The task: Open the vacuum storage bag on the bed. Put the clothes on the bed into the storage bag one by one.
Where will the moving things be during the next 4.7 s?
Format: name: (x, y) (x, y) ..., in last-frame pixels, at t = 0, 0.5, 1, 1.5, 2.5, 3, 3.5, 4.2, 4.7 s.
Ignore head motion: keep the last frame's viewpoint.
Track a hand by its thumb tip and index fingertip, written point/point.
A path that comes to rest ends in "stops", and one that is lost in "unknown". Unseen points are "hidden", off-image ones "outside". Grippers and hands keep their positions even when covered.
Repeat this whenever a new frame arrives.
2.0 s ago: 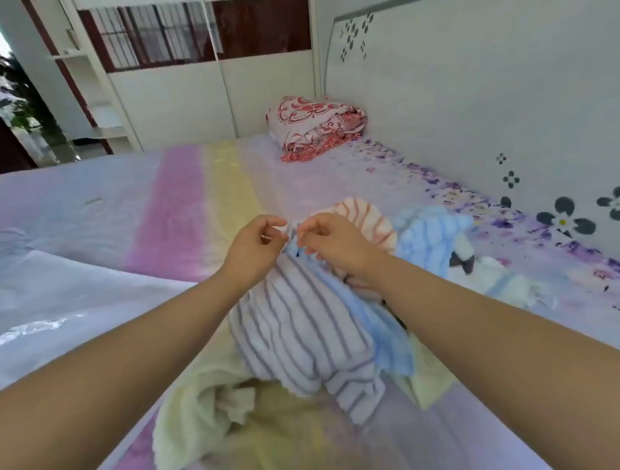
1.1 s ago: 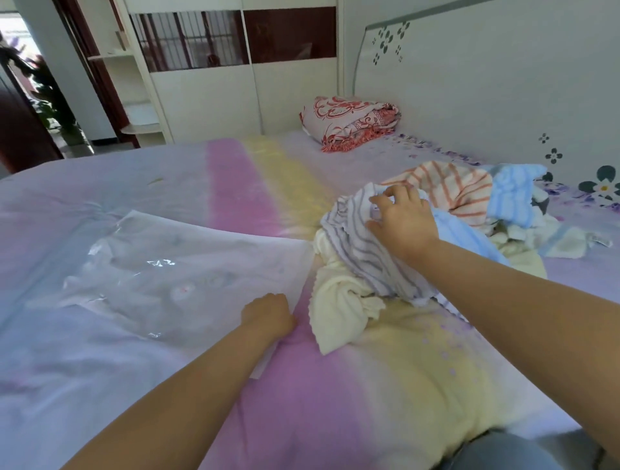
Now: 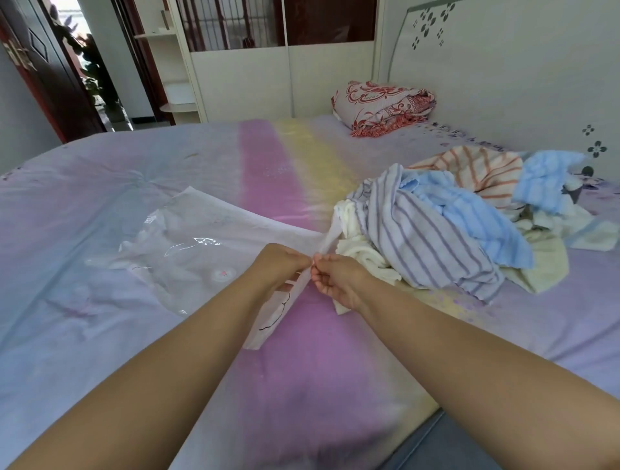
clear vacuum storage bag: (218, 257) (239, 266) (259, 235) (259, 244) (244, 241) (229, 245) (218, 250) (219, 246) (247, 237)
gray-striped white towel: (421, 237) (421, 237) (421, 237) (421, 237) (404, 223) (375, 245) (343, 280) (284, 269) (284, 269)
blue striped towel: (470, 215) (470, 215) (470, 215) (470, 215) (470, 215) (470, 215) (470, 215) (470, 215) (434, 208)
left hand: (308, 262)/(308, 267) (319, 272)/(321, 280) (224, 170)/(232, 159) (254, 163)/(259, 168) (301, 201)/(300, 208) (281, 198)/(282, 207) (278, 205)/(281, 216) (260, 190)/(260, 200) (279, 189)/(281, 199)
right hand: (314, 258)/(313, 261) (338, 282)/(345, 265) (359, 281)/(352, 270) (339, 300)/(341, 286) (415, 218)/(421, 220) (359, 201)/(358, 175) (350, 272)/(349, 248) (329, 211)/(336, 221) (437, 233)/(442, 232)

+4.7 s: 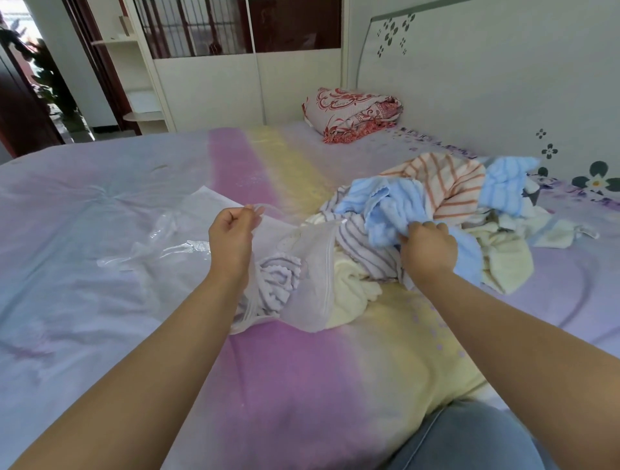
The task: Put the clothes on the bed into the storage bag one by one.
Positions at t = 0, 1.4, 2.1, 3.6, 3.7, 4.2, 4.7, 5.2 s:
clear vacuum storage bag: (218, 262) (198, 267) (200, 271) (219, 261) (222, 260) (218, 262) (221, 262) (217, 267)
blue striped towel: (407, 218) (310, 284) (277, 299) (275, 271) stops
gray-striped white towel: (363, 242) (363, 242) (363, 242) (373, 224) (373, 224) (358, 270) (359, 277) (269, 286)
left hand: (250, 207)/(254, 217) (235, 210)/(236, 217) (252, 219)/(253, 226) (236, 212)/(243, 217) (240, 211)/(247, 217) (231, 210)/(239, 216) (236, 209)/(244, 216) (229, 207)/(237, 212)
right hand: (411, 241)/(416, 240) (282, 318)/(283, 312) (313, 263)/(327, 237) (402, 251)/(405, 250) (401, 245)/(405, 250) (387, 183)/(381, 193) (358, 274)/(372, 278) (286, 269)/(293, 255)

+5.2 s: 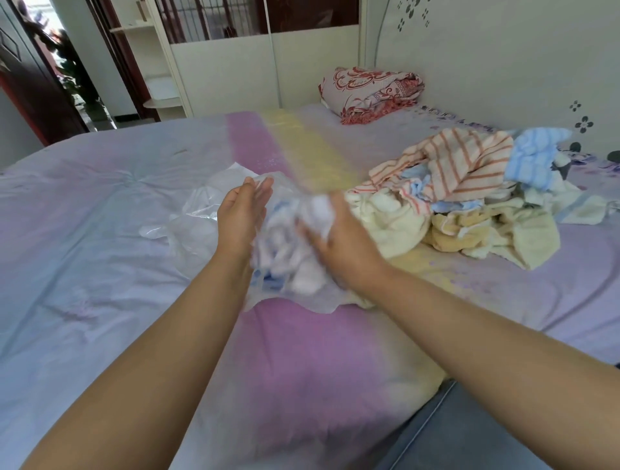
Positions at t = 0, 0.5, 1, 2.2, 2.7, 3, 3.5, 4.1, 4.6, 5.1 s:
clear vacuum storage bag: (242, 237) (240, 240) (251, 236) (260, 236) (223, 226) (255, 243) (254, 237) (256, 232) (261, 237) (260, 237)
gray-striped white towel: (295, 247) (286, 273) (281, 242) (281, 242) (281, 242) (281, 242) hidden hidden hidden hidden
cream towel: (392, 228) (392, 228) (392, 228) (383, 276) (316, 278) (280, 292) (261, 252) (266, 225) (273, 225) (273, 225)
off-white cloth: hidden (369, 207) (369, 207) (369, 207) (369, 207) (369, 207) (369, 207) (369, 207) (365, 221) (355, 283)
left hand: (252, 180)/(260, 185) (258, 192)/(267, 199) (241, 185)/(250, 186) (253, 182)/(263, 191) (258, 189)/(268, 192) (278, 202)/(281, 207) (266, 190)/(264, 206) (259, 183)/(260, 192) (254, 191)/(271, 182) (251, 193)/(268, 177)
right hand: (309, 238)/(316, 225) (299, 278)/(304, 267) (324, 243)/(322, 241) (363, 290)/(380, 271) (324, 242)/(329, 212) (276, 322)/(289, 262) (265, 265)/(276, 241) (274, 244)/(268, 230) (363, 247)/(369, 245) (346, 294)/(354, 275)

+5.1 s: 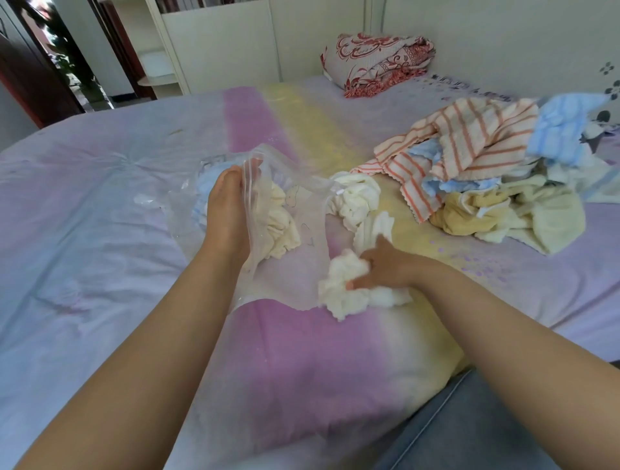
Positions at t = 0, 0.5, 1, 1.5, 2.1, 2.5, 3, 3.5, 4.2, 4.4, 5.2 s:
clear vacuum storage bag: (254, 225) (248, 223) (235, 231) (243, 225) (247, 232) (245, 233) (242, 231) (250, 242) (287, 222) (292, 220) (315, 207)
off-white cloth: (358, 271) (308, 271) (240, 247) (351, 220) stops
small white cloth: (353, 197) (353, 197) (353, 197) (353, 197) (362, 256) (357, 248) (316, 286) (276, 250) (319, 208) (340, 212) (340, 212)
left hand: (242, 177)/(260, 158) (241, 161)/(241, 186) (226, 157)/(227, 182) (218, 163)/(238, 171) (223, 174)/(241, 180) (223, 174)/(233, 195) (242, 159)/(243, 185) (250, 139)/(249, 169) (281, 140)/(287, 161) (305, 140)/(305, 165) (335, 133)/(331, 156)
right hand: (348, 283)/(358, 263) (322, 252)/(309, 247) (284, 231)/(289, 233) (345, 244)/(349, 228) (366, 291)/(358, 290) (354, 263)/(364, 233) (308, 257)/(322, 260) (248, 235)/(276, 181) (305, 247)/(301, 224) (354, 244)/(375, 240) (478, 171)/(486, 166)

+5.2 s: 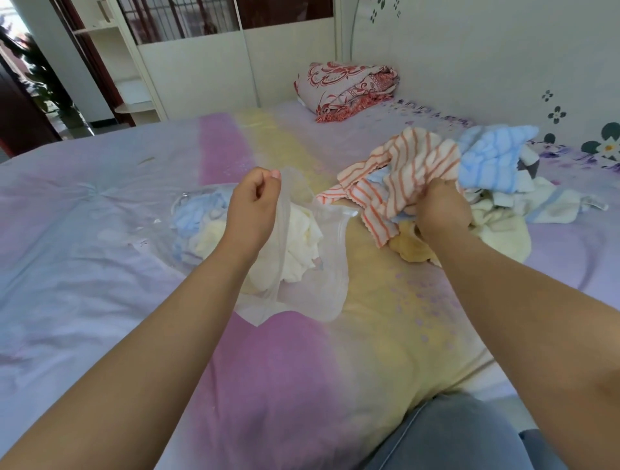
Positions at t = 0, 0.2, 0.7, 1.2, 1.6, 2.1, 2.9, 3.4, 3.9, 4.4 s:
clear vacuum storage bag: (260, 244) (261, 247) (248, 249) (246, 251) (233, 254) (232, 265) (237, 259) (240, 252) (239, 258) (241, 259)
orange-striped peach towel: (418, 167) (399, 163) (346, 285) (366, 282) (329, 269) (258, 316) (262, 296) stops
blue striped towel: (492, 157) (492, 157) (492, 157) (492, 157) (492, 157) (492, 157) (492, 157) (492, 157) (411, 259) (406, 262)
red-striped white cloth: (363, 199) (363, 199) (363, 199) (363, 199) (363, 199) (363, 199) (363, 199) (354, 198) (373, 272) (373, 272)
left hand: (276, 171)/(272, 193) (272, 178)/(269, 202) (242, 179)/(245, 199) (235, 184)/(245, 201) (233, 184)/(238, 206) (243, 198)/(249, 220) (219, 192)/(245, 203) (222, 185)/(246, 201) (223, 188)/(246, 201) (229, 198)/(250, 207)
right hand: (426, 199)/(435, 193) (387, 184)/(392, 183) (326, 227)/(332, 231) (351, 248)/(351, 250) (323, 181)/(343, 168) (268, 303)/(272, 293) (351, 251)/(350, 252) (368, 240)/(363, 235) (349, 252)/(351, 242) (382, 271)/(394, 257)

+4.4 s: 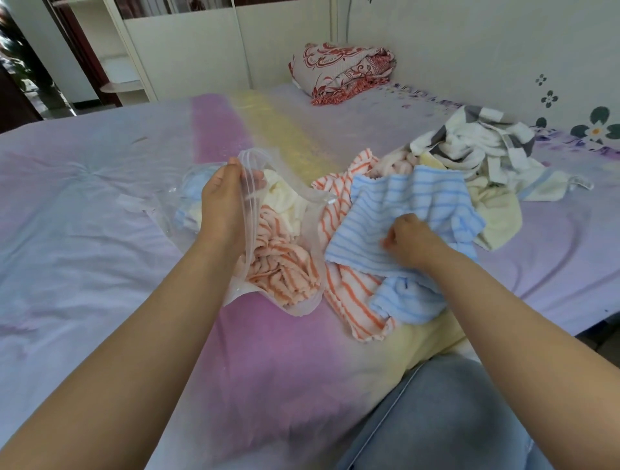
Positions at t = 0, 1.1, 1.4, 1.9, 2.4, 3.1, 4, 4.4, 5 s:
clear vacuum storage bag: (250, 228) (244, 224) (234, 226) (240, 222) (236, 238) (236, 238) (242, 234) stops
blue striped towel: (407, 233) (361, 291) (334, 230) (269, 296) (276, 257) (268, 221) (270, 226) stops
red-striped white cloth: (347, 262) (347, 262) (347, 262) (347, 262) (347, 262) (347, 262) (376, 246) (369, 284) (356, 259)
left hand: (238, 166)/(259, 176) (236, 163)/(258, 176) (231, 165)/(249, 179) (230, 155)/(232, 182) (246, 170)/(242, 201) (237, 170)/(234, 197) (235, 176)/(231, 202) (233, 170)/(230, 197) (234, 166)/(233, 192)
right hand: (383, 244)/(394, 232) (371, 303)/(351, 257) (348, 189)/(343, 166) (304, 278)/(301, 269) (284, 266)/(295, 252) (262, 274)/(254, 245) (359, 273)/(361, 270) (333, 263)/(333, 265) (348, 276)/(351, 266)

